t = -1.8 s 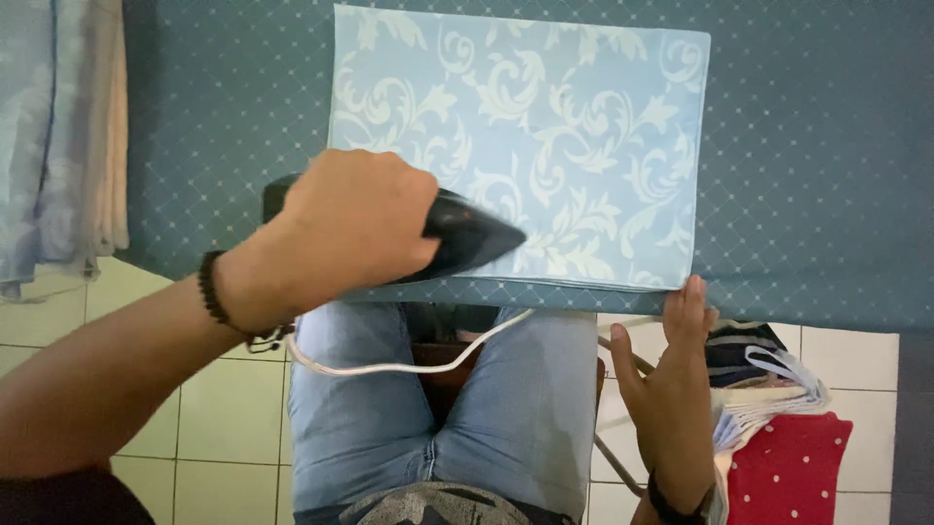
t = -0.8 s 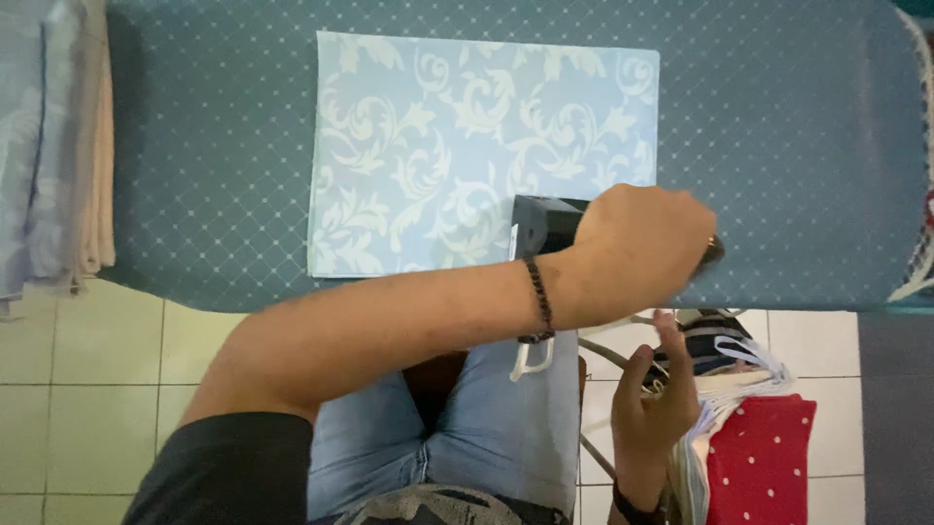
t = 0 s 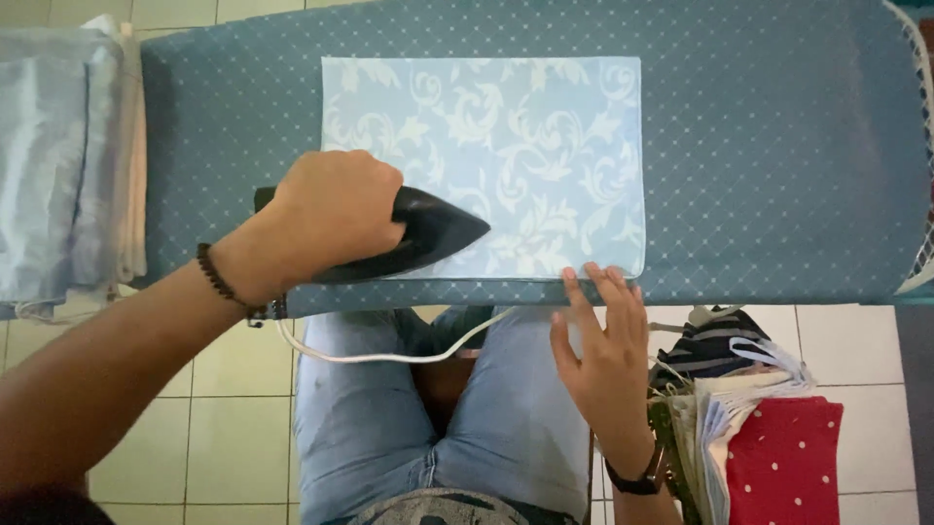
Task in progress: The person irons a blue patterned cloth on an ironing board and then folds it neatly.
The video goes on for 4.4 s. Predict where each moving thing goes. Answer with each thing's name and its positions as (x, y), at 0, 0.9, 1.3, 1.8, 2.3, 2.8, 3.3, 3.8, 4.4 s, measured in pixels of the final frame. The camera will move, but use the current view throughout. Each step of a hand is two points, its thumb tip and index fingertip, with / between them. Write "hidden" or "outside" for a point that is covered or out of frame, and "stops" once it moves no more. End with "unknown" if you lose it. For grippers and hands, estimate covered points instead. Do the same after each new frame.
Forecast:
black clothes iron: (376, 232) (436, 192) (323, 206) (518, 170) (432, 169) (372, 160) (520, 133) (466, 140) (401, 131)
left hand: (390, 220)/(368, 216) (462, 187)/(450, 179) (337, 196)/(313, 194) (541, 151)/(525, 160) (453, 153)/(443, 146) (390, 139)/(369, 134) (557, 103)/(541, 113) (488, 113)/(481, 106) (424, 111)/(402, 102)
right hand: (558, 316)/(564, 277) (566, 319)/(566, 279) (518, 327)/(547, 277) (503, 325)/(503, 281) (505, 320)/(505, 279) (505, 321)/(505, 280) (569, 231)/(634, 185) stops

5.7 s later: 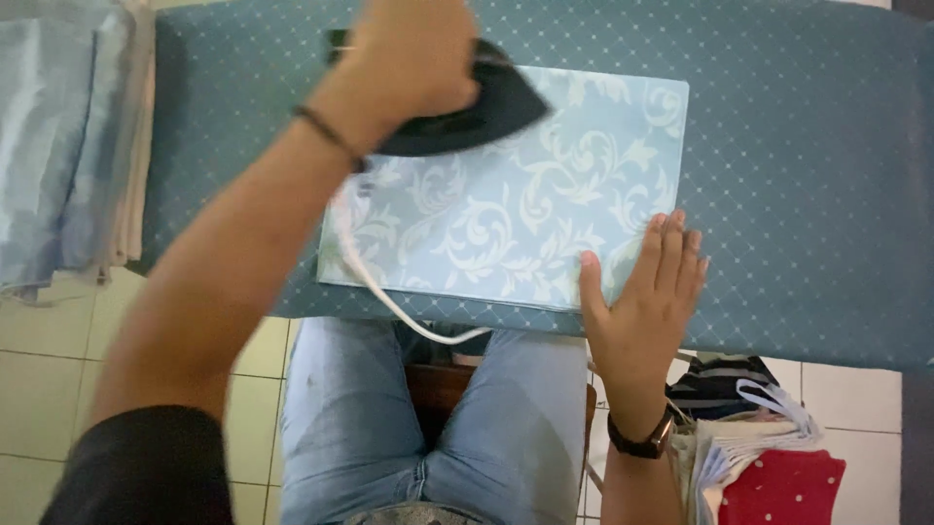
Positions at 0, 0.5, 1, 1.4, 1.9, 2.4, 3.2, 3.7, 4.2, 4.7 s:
black clothes iron: (435, 96) (564, 89) (340, 70) (454, 66) hidden hidden outside outside (910, 189) (881, 202)
left hand: (460, 72)/(446, 59) (602, 50)/(592, 63) (357, 38)/(342, 15) (474, 31)/(469, 16) unknown
right hand: (588, 256)/(657, 217) (586, 260)/(658, 218) (587, 260)/(659, 219) (587, 260)/(657, 220) (582, 258)/(656, 214) (586, 257)/(658, 216) (629, 484)/(630, 480) (627, 456)/(620, 448) (642, 336)/(687, 319) (623, 269)/(647, 253)

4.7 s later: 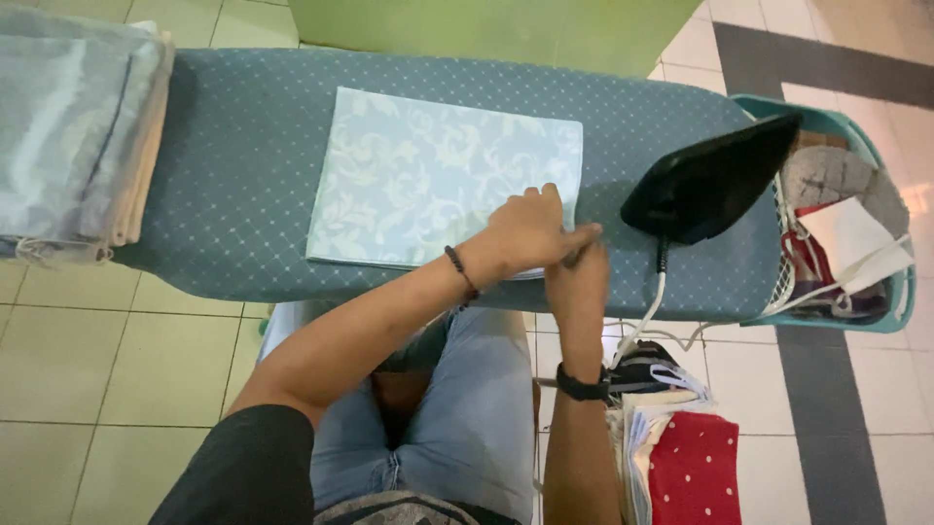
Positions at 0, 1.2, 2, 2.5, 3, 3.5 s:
light blue floral patterned cloth: (447, 182) (385, 171) (386, 168) (392, 181) (386, 216) (298, 300)
left hand: (594, 234)/(549, 213) (366, 161)/(353, 145) (373, 163)/(353, 124) (349, 231)/(329, 194) (347, 238)/(332, 261) (195, 309)/(195, 270)
right hand: (551, 248)/(567, 238) (426, 246)/(445, 216) (430, 252)/(457, 213) (437, 269)/(439, 221) (398, 328)/(413, 279) (316, 332)/(344, 285)

